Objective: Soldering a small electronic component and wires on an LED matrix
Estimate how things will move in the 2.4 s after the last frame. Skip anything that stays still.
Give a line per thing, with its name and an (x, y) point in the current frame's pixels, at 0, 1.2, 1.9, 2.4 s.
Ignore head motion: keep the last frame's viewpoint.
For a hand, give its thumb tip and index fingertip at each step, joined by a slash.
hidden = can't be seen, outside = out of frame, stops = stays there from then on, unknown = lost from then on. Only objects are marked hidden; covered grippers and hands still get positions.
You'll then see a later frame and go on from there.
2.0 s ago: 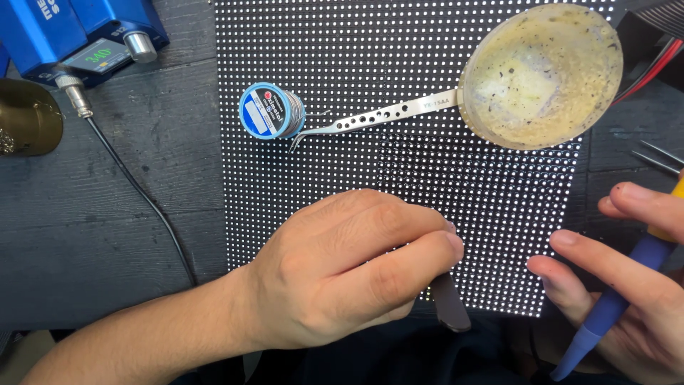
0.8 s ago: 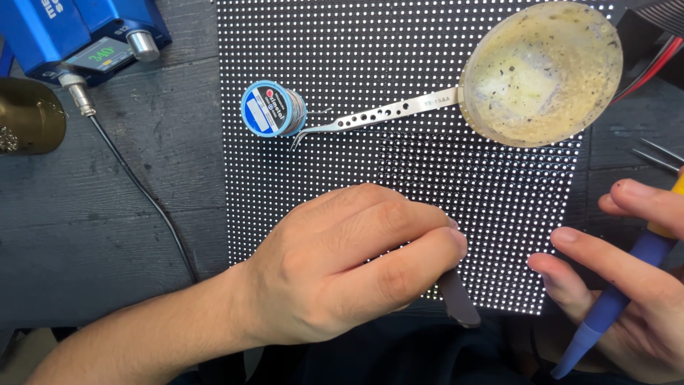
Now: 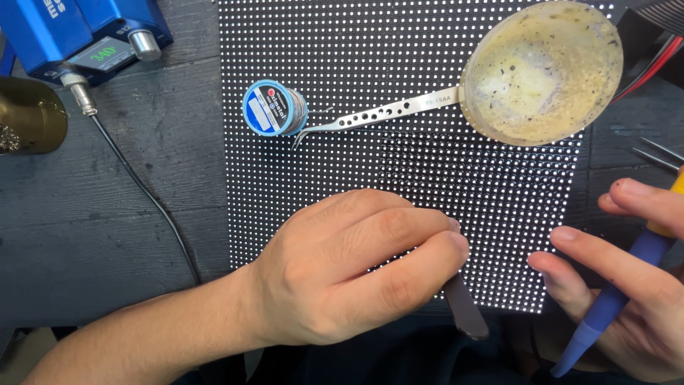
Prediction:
black curved tweezers: (458, 295) (468, 298) (492, 224) hidden
blue and yellow soldering iron: (647, 249) (650, 251) outside outside
left hand: (443, 264)/(454, 249) (449, 268)/(462, 250) (443, 242)/(475, 215) outside
right hand: (541, 259)/(568, 233) (543, 260)/(570, 235) outside outside

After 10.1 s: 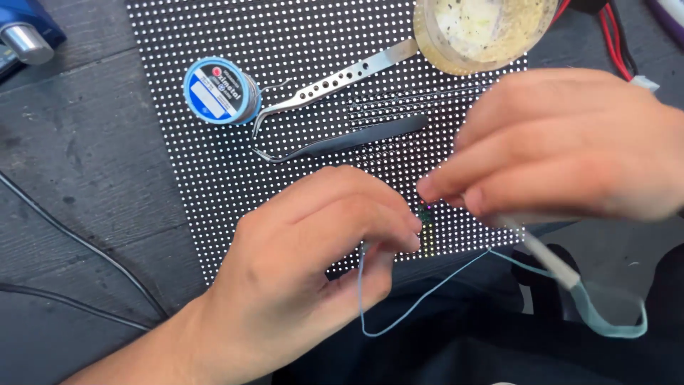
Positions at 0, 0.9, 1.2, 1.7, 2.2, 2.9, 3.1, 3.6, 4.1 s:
light blue test wire with probe tips: (470, 263) (379, 294) (361, 334) (374, 279) (376, 260) (387, 254) stops
left hand: (394, 236)/(408, 241) (368, 220)/(381, 226) (385, 216)/(396, 219) (405, 209)/(409, 216) (419, 186)/(420, 204) (428, 181)/(422, 194) stops
right hand: (505, 217)/(466, 200) (447, 343)/(447, 339) (407, 350)/(407, 350) (421, 293)/(393, 291) (418, 276)/(395, 263) (432, 269)/(396, 254) (424, 262)/(397, 253) stops

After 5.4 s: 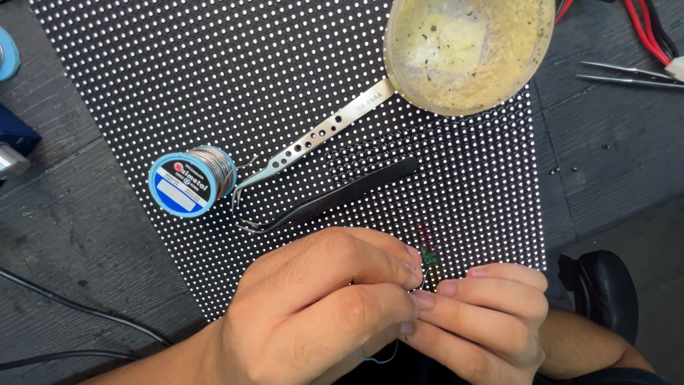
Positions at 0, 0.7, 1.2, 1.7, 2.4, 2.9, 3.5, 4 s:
left hand: (408, 304)/(405, 305) (397, 301)/(406, 301) (391, 278)/(403, 282) (388, 275)/(400, 280) (392, 276)/(401, 278) (390, 278)/(400, 280) (388, 273)/(400, 280) (386, 279)/(402, 280)

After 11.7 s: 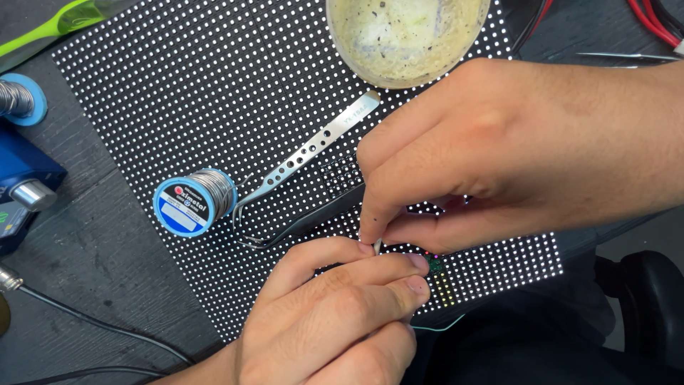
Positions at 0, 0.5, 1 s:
light blue test wire with probe tips: (436, 329) (436, 338) (432, 348)

